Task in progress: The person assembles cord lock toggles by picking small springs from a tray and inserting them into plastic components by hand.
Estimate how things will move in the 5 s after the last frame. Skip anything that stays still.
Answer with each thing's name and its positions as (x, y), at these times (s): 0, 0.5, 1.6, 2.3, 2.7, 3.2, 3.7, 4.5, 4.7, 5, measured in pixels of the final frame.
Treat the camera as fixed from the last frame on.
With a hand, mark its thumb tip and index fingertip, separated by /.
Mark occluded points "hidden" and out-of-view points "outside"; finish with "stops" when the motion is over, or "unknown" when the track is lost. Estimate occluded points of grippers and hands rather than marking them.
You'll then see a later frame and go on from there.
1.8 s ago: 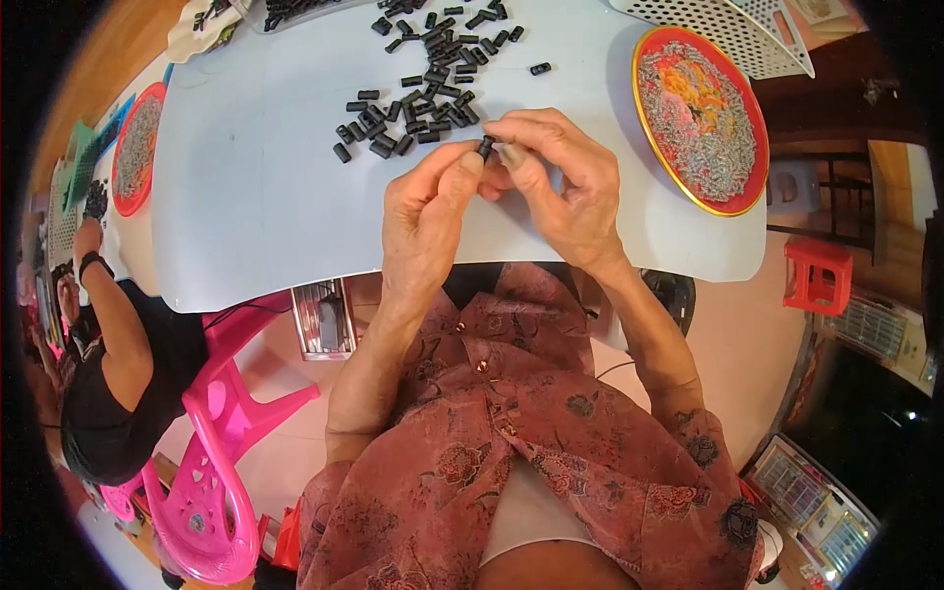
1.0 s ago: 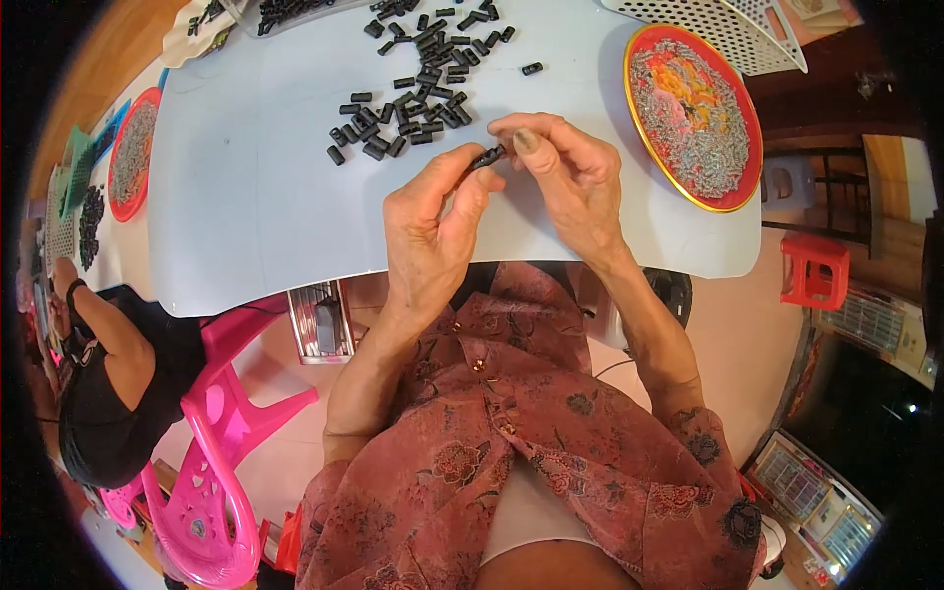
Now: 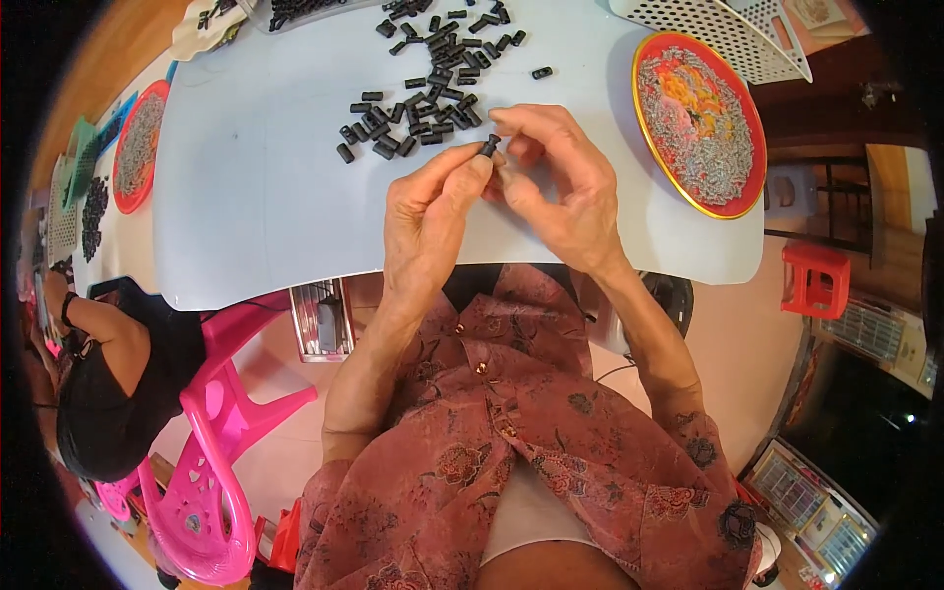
black cord lock toggle: (488, 146) (507, 148) hidden hidden hidden hidden hidden hidden hidden hidden
black cord lock barrel: hidden hidden hidden hidden hidden (476, 108) (479, 150) (476, 167) stops
left hand: (476, 164)/(493, 151) (491, 152)/(511, 167) (467, 174)/(483, 181) (485, 190)/(490, 187) (484, 189)/(488, 185) (458, 158)/(470, 158) (465, 156)/(480, 144) unknown
right hand: (500, 174)/(498, 122) (505, 173)/(511, 132) outside (494, 18)/(488, 13) (479, 38)/(475, 26) (493, 121)/(492, 101) (521, 161)/(504, 135) (693, 91)/(689, 89) (697, 82)/(693, 74) (676, 75)/(676, 71)

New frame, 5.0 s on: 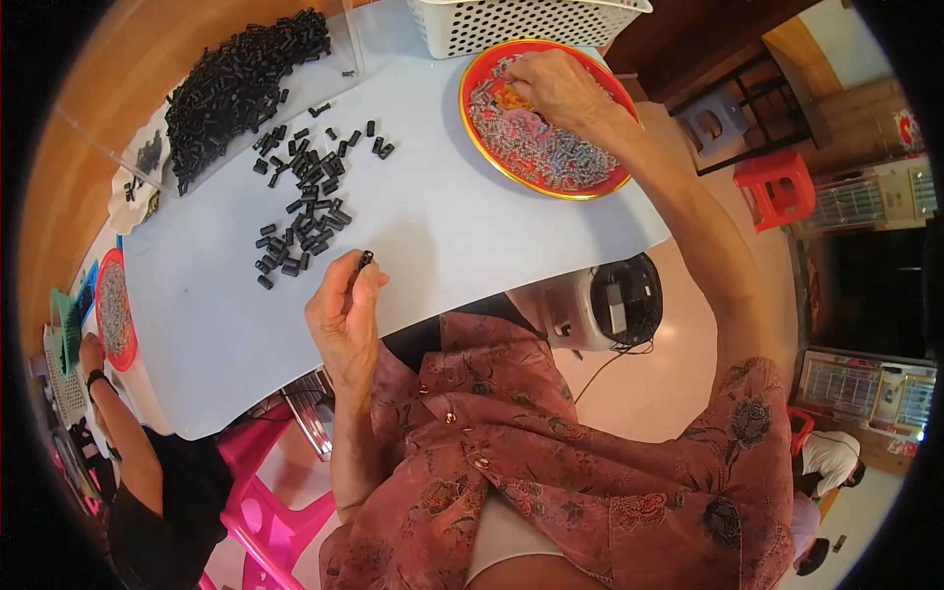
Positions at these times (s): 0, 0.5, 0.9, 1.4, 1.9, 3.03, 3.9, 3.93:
black cord lock plunger: (330, 133) (330, 133) (330, 133) (330, 133) (330, 133) hidden (368, 234) (367, 233)
right hand: (518, 81)/(519, 77) (513, 84)/(522, 80) (399, 204)/(386, 194) (370, 250)/(364, 242) (372, 250)/(371, 250) (338, 160)/(329, 154) (368, 225)/(357, 219) (367, 225)/(358, 219)

